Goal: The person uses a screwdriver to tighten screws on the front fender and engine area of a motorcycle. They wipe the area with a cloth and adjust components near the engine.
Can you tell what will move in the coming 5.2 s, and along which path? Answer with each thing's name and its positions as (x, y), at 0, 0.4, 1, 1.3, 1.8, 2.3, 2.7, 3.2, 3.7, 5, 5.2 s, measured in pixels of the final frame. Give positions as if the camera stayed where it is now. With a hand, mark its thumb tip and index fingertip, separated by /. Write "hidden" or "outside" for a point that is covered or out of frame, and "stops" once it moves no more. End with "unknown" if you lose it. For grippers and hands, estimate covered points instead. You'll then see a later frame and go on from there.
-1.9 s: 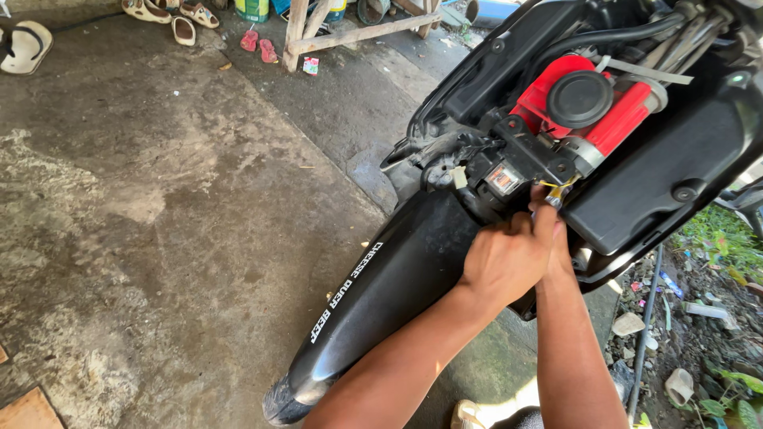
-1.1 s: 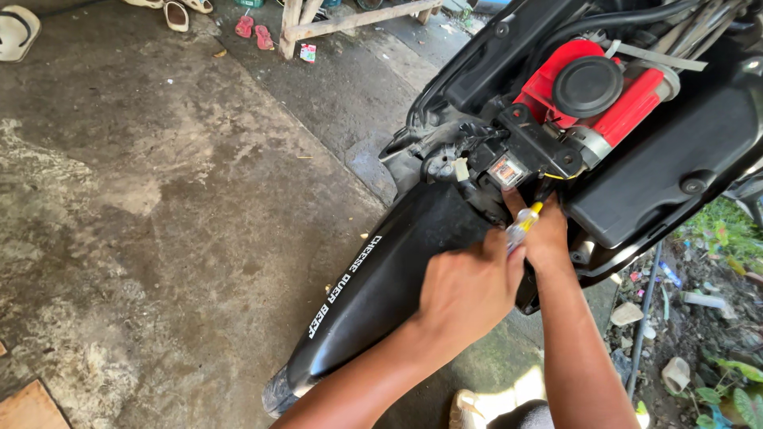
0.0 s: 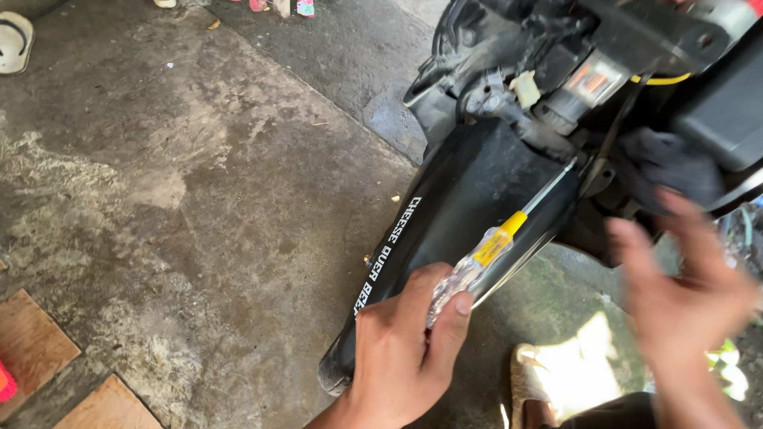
screwdriver with clear and yellow handle: (492, 247) (523, 254) (535, 235) (557, 239) (416, 292) (592, 310) (693, 280) (746, 258) outside (676, 337) (663, 326)
dark grey cloth: (668, 167) (730, 197) outside outside outside outside outside outside outside (739, 277) (718, 276)
left hand: (462, 294)/(452, 272) (497, 310)/(476, 273) (501, 283)/(487, 258) (525, 284)/(513, 259) (384, 317)/(378, 291) (635, 332)/(586, 299) (667, 217)/(686, 255) (715, 207)/(750, 231) outside (670, 293)/(674, 282) (676, 262)/(677, 258)

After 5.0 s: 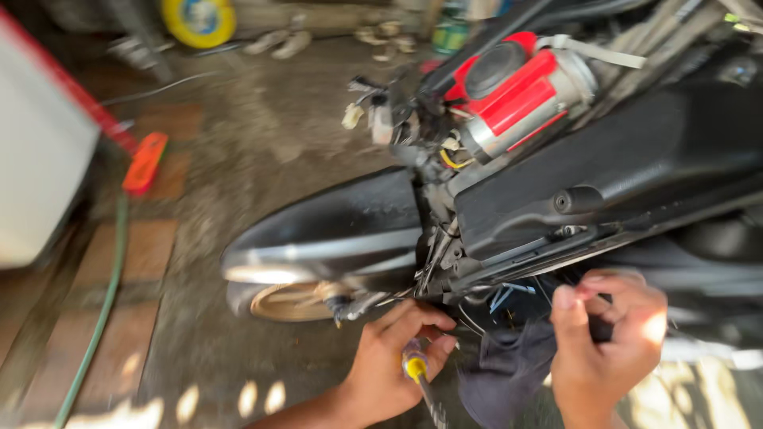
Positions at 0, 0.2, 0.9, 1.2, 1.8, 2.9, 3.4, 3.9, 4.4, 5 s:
screwdriver with clear and yellow handle: (416, 367) (388, 321) (487, 235) (490, 236) (480, 232) (411, 372) (388, 344) (393, 338) (395, 349) (391, 373)
dark grey cloth: (507, 369) (489, 355) (451, 345) (468, 340) (477, 336) (517, 397) (502, 407) (493, 427) (492, 394) (459, 395)
left hand: (445, 341)/(443, 325) (435, 292)/(431, 284) (516, 254)/(467, 222) (525, 248)/(481, 225) (508, 247)/(465, 229) (413, 378)/(418, 344) (379, 356)/(395, 321) (384, 355)/(395, 320) (393, 361)/(396, 325) (440, 368)/(449, 347)
right hand: (562, 291)/(587, 290) (541, 287)/(567, 288) (490, 267)/(524, 280) (499, 271)/(527, 278) (515, 274)/(528, 277) (635, 364)/(610, 366) (532, 353)/(499, 331) (497, 352)/(482, 332) (508, 350)/(507, 319) (502, 308)/(504, 302)

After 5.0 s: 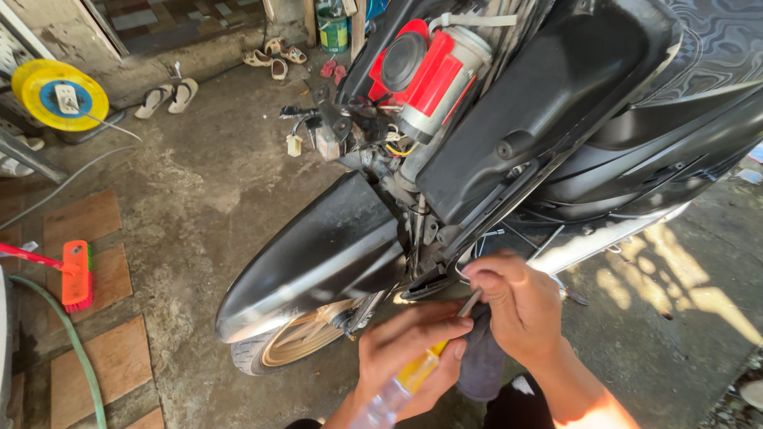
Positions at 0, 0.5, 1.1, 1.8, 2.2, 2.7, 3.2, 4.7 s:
screwdriver with clear and yellow handle: (421, 369) (459, 349) (463, 342) (405, 318) (414, 319) (430, 324) (445, 319) (424, 322)
dark grey cloth: (483, 361) (511, 269) (525, 262) (477, 301) (466, 310) (479, 316) (491, 318) (505, 318)
left hand: (459, 345)/(460, 322) (472, 303)/(479, 278) (478, 278)/(479, 272) (436, 304)/(417, 268) (443, 278)/(442, 259) (455, 274)/(463, 246) (466, 253)/(464, 243) (464, 257)/(469, 239)
right hand: (486, 270)/(486, 265) (519, 196)/(548, 184) (479, 238)/(510, 204) (482, 235)/(514, 215) (468, 226)/(503, 221) (474, 242)/(503, 225) (471, 245)/(480, 241) (523, 220)/(532, 223)

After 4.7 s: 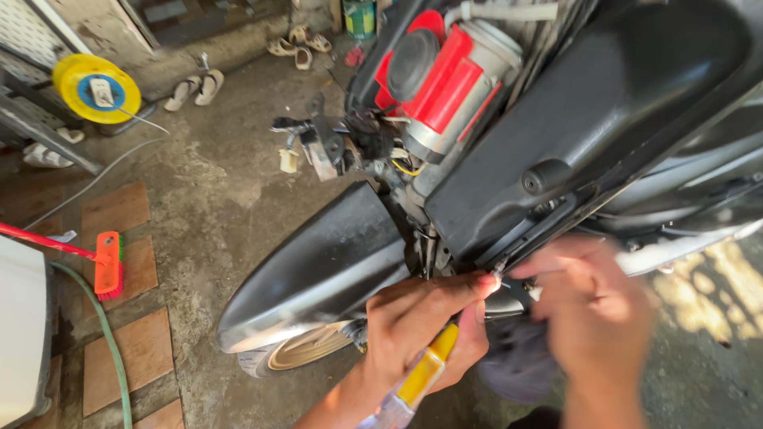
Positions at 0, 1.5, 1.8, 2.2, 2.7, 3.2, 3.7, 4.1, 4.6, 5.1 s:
screwdriver with clear and yellow handle: (426, 372) (345, 382) (337, 399) (474, 325) (371, 326) (244, 312) (235, 275) (254, 269) (260, 284) (251, 287)
dark grey cloth: (522, 360) (580, 260) (625, 275) (637, 272) (569, 274) (516, 415) (474, 386) (480, 360) (461, 366) (301, 354)
left hand: (476, 296)/(483, 279) (394, 322)/(405, 310) (387, 331)/(396, 336) (468, 279)/(452, 263) (407, 304)/(388, 278) (226, 315)/(257, 312) (218, 274)/(245, 280) (243, 272)/(269, 279) (251, 291)/(272, 297) (245, 297)/(270, 289)
right hand: (551, 247)/(561, 250) (540, 215)/(556, 177) (526, 225)/(541, 178) (514, 240)/(532, 174) (536, 230)/(545, 188) (583, 297)/(610, 314) (548, 300)/(559, 319) (532, 294)/(550, 298) (515, 296)/(534, 323) (343, 291)/(360, 278)

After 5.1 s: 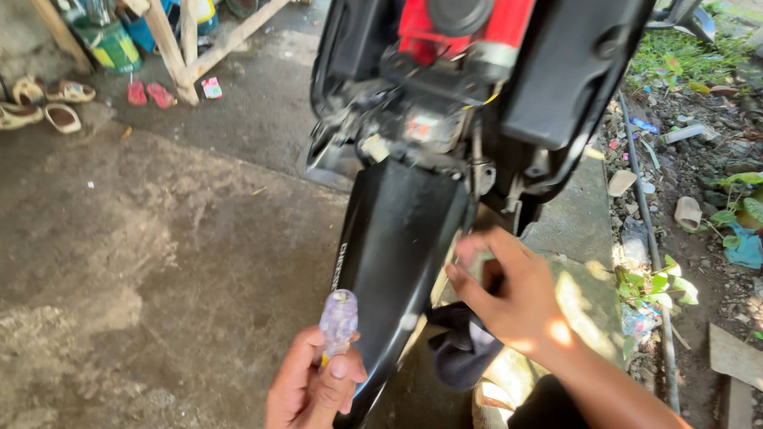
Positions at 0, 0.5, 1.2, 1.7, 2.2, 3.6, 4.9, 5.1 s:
screwdriver with clear and yellow handle: (334, 349) (373, 296) (335, 312) (363, 272) (337, 306) (442, 180) (462, 143) (456, 159)
dark grey cloth: (465, 344) (483, 267) (476, 246) (445, 249) (496, 344) hidden hidden hidden
left hand: (344, 360)/(348, 337) (388, 297)/(378, 274) (375, 325)/(367, 288) (385, 299)/(369, 273) (354, 330)/(334, 308) (442, 238)/(436, 190) (459, 200)/(464, 139) (446, 214)/(456, 159)
right hand: (453, 267)/(461, 245) (481, 168)/(488, 153) (525, 128)/(496, 128) (466, 191)/(464, 169) (521, 312)/(510, 272) (457, 156)/(465, 120) (463, 150)/(474, 139) (458, 153)/(469, 133)

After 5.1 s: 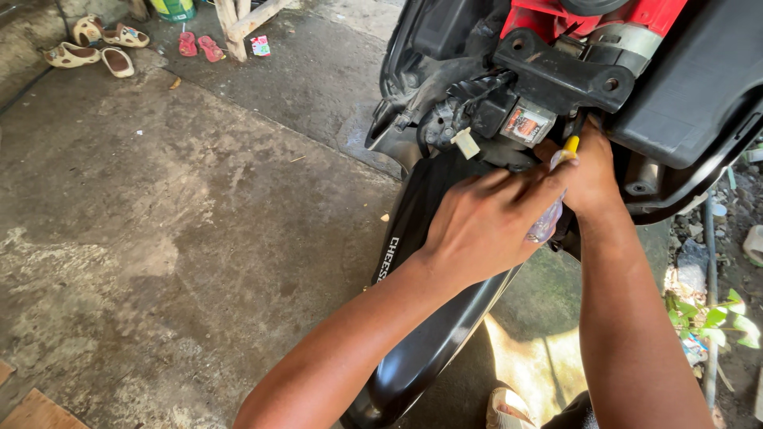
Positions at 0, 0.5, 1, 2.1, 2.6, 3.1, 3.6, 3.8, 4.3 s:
screwdriver with clear and yellow handle: (564, 161) (568, 150) (559, 161) (579, 149) (562, 193) (563, 238) (604, 343) (506, 390) (614, 336)
dark grey cloth: hidden hidden hidden hidden (584, 151) (598, 173) (638, 208) (734, 340) (644, 262)
left hand: (533, 220)/(569, 161) (560, 172)/(588, 109) (552, 206)/(566, 148) (575, 185)/(580, 133) (556, 227)/(571, 172) (540, 280)/(563, 226) (545, 383)/(579, 333) (484, 414)/(510, 374) (609, 357)/(615, 332)
right hand: (540, 150)/(556, 128) (536, 146)/(538, 126) (537, 143)/(548, 133) (534, 166)/(541, 144) (536, 178)/(560, 156) (584, 194)/(575, 182) (740, 238)/(706, 241) outside (649, 244)/(650, 246)

